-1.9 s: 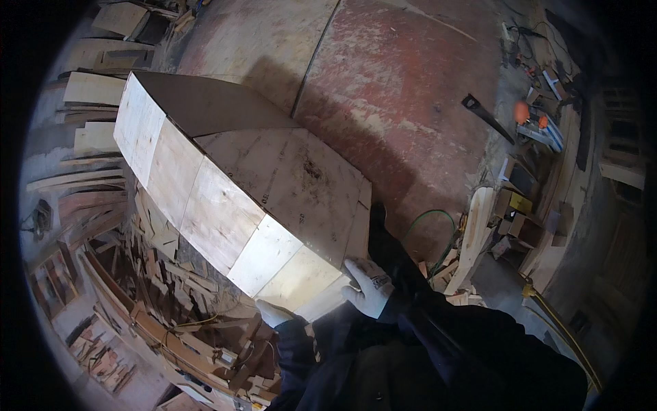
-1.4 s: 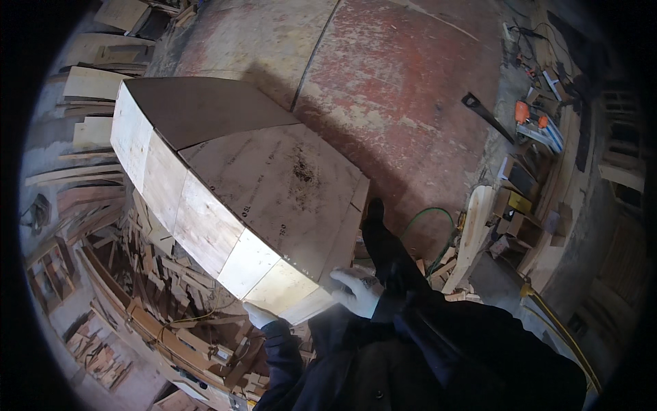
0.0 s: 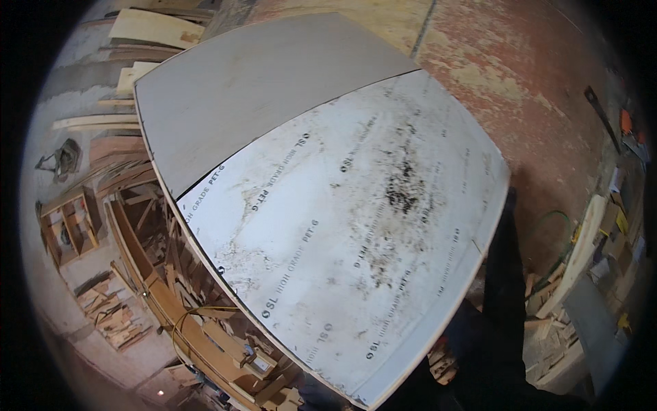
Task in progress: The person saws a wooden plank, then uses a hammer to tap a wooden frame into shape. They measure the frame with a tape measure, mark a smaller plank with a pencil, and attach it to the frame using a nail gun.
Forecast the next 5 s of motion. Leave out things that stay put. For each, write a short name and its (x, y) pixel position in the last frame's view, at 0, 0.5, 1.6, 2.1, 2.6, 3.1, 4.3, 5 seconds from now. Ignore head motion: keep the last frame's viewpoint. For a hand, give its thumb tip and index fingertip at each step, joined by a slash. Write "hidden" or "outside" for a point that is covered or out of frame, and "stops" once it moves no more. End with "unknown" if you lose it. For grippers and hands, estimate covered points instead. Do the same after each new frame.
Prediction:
large wooden cabinet frame: (318, 185) (333, 190) (397, 150) (406, 154) (397, 115) (328, 87) (453, 119) (412, 198)
right hand: (485, 203)/(477, 205) (502, 185)/(495, 185) (538, 151)/(515, 145) (535, 158)/(525, 152) (526, 84)/(505, 86) (485, 24)/(472, 34) (565, 8)/outside (513, 212)/(523, 202)

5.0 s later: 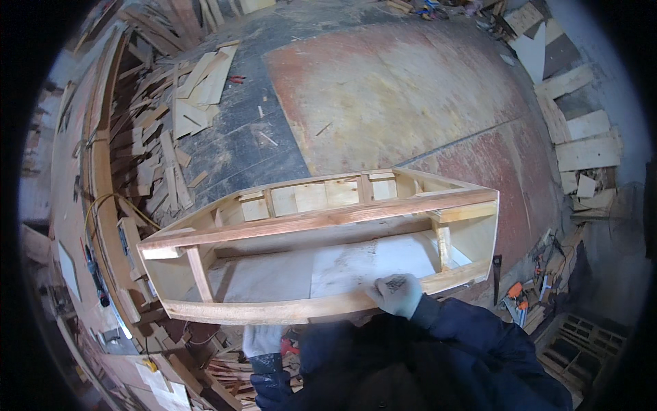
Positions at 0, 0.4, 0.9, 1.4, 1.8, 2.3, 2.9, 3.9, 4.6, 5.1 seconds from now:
large wooden cabinet frame: (323, 247) (366, 220) (439, 218) (469, 204) (462, 186) (445, 208) (445, 222) (431, 186) (443, 191) (419, 140)
left hand: (246, 325)/(257, 311) (243, 287)/(254, 279) (396, 263)/(399, 260) (363, 187)/(362, 174) (348, 109)/(355, 93) (338, 109)/(340, 104) (328, 120)/(335, 104) (426, 109)/(418, 113) (552, 169)/(533, 174) (543, 111)/(529, 122)
right hand: (371, 290)/(381, 290) (398, 256)/(401, 254) (494, 256)/(493, 256) (513, 243)/(513, 246) (514, 252)/(515, 254) (371, 227)/(392, 229) (295, 220)/(323, 228) (220, 97)/(235, 106) (228, 110)/(210, 140) (212, 131)/(207, 156)

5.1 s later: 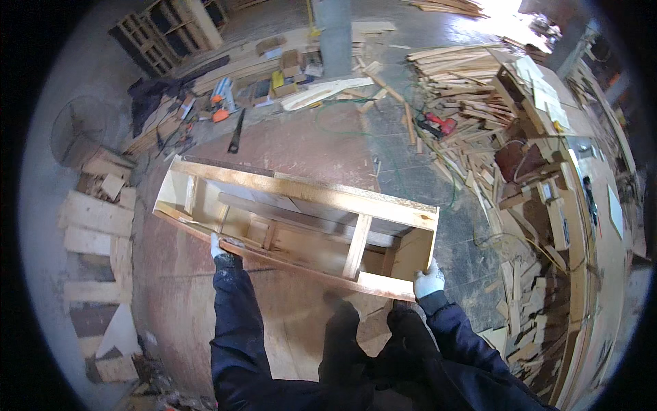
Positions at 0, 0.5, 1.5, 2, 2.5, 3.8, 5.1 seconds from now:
large wooden cabinet frame: (298, 228) (300, 285) (303, 282) (305, 262) (290, 226) hidden hidden
pale plywood board: (534, 77) (534, 77) (534, 77) (534, 77) (534, 77) (534, 77) (539, 60)
left hand: (211, 233)/(222, 232) (232, 337)/(243, 325) (352, 324)/(340, 317) (345, 312)/(331, 308) (324, 243)/(310, 243) (517, 124)/(515, 125) (522, 58)/(521, 60)
right hand: (418, 272)/(425, 257) (436, 267)/(433, 254) (426, 263)/(429, 245) (421, 249)/(423, 242) (414, 186)/(413, 182) (521, 221)/(518, 224) (597, 228)/(598, 229)

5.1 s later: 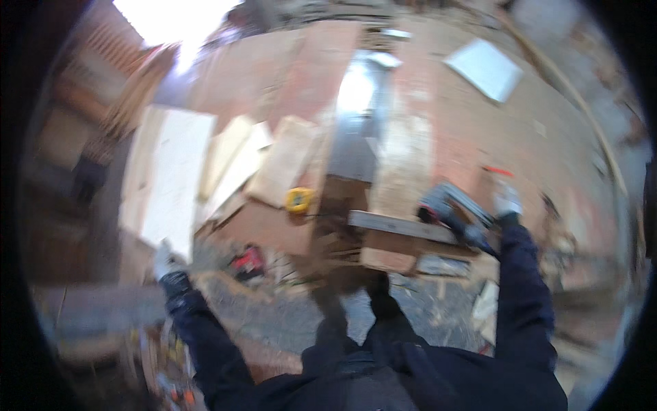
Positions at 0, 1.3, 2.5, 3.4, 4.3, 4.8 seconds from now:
pale plywood board: (167, 180) (275, 358) outside outside outside outside
red pencil: (499, 172) (441, 203) outside outside outside outside
left hand: (162, 241)/(166, 249) (264, 397)/(267, 392) outside outside outside outside
right hand: (496, 196)/(498, 185) (432, 220)/(428, 215) outside outside outside outside

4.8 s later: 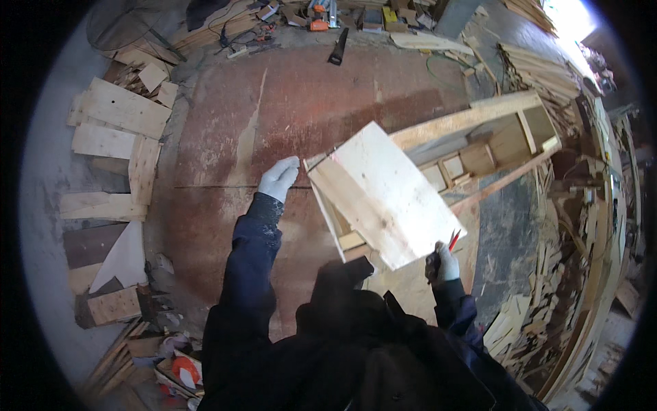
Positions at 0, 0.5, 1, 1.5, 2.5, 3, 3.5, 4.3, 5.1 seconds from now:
pale plywood board: (386, 195) (376, 202) (371, 206) (374, 202) (372, 200) (372, 202) (373, 203) (376, 206) (374, 212)
red pencil: (454, 241) (419, 267) (404, 280) (411, 275) (415, 275) (412, 275) (411, 292) (410, 281) (385, 282)
left hand: (294, 166)/(296, 155) (307, 172)/(309, 158) (308, 167)/(313, 161) (308, 166)/(312, 163) (304, 172)/(313, 160) (305, 169)/(313, 161) (308, 159)/(316, 147) (326, 157)/(333, 149) (354, 148)/(362, 134)
right hand: (441, 242)/(436, 251) (403, 264)/(397, 272) (391, 278)/(381, 284) (399, 273)/(389, 283) (403, 274)/(393, 283) (398, 274)/(389, 281) (399, 289)/(393, 287) (397, 278)/(390, 280) (375, 281)/(366, 277)

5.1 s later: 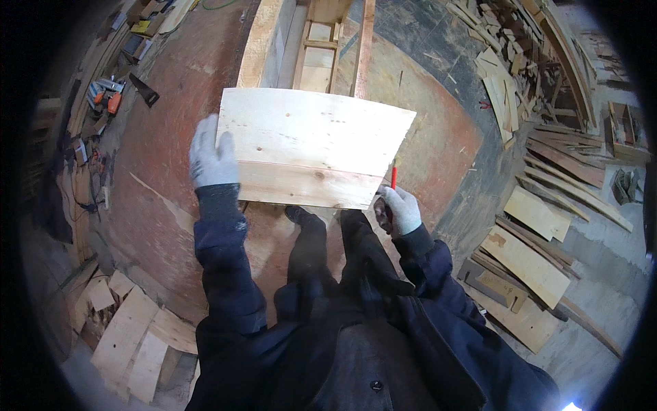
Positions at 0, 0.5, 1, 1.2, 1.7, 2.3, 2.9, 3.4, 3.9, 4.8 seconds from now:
pale plywood board: (311, 147) (310, 149) (309, 148) (310, 147) (313, 147) (329, 140) (333, 147) (327, 145) (328, 145) (504, 98)
red pencil: (393, 177) (384, 185) (385, 184) (385, 184) (402, 179) (376, 192) (348, 206) (340, 206) (311, 251) (520, 138)
left hand: (228, 135)/(218, 117) (219, 155)/(215, 139) (219, 156)/(216, 140) (220, 157)/(216, 140) (295, 154)/(289, 123) (328, 144)/(335, 126) (327, 140)/(330, 124) (327, 135)/(328, 120) (325, 136)/(328, 121) (477, 141)/(492, 109)
right hand: (386, 187)/(376, 191) (369, 197)/(369, 207) (370, 195)/(368, 204) (370, 196)/(370, 206) (408, 175)/(389, 183) (364, 132)/(352, 124) (352, 212)/(353, 209) (346, 215)/(346, 211) (325, 249)/(326, 242) (523, 143)/(507, 144)

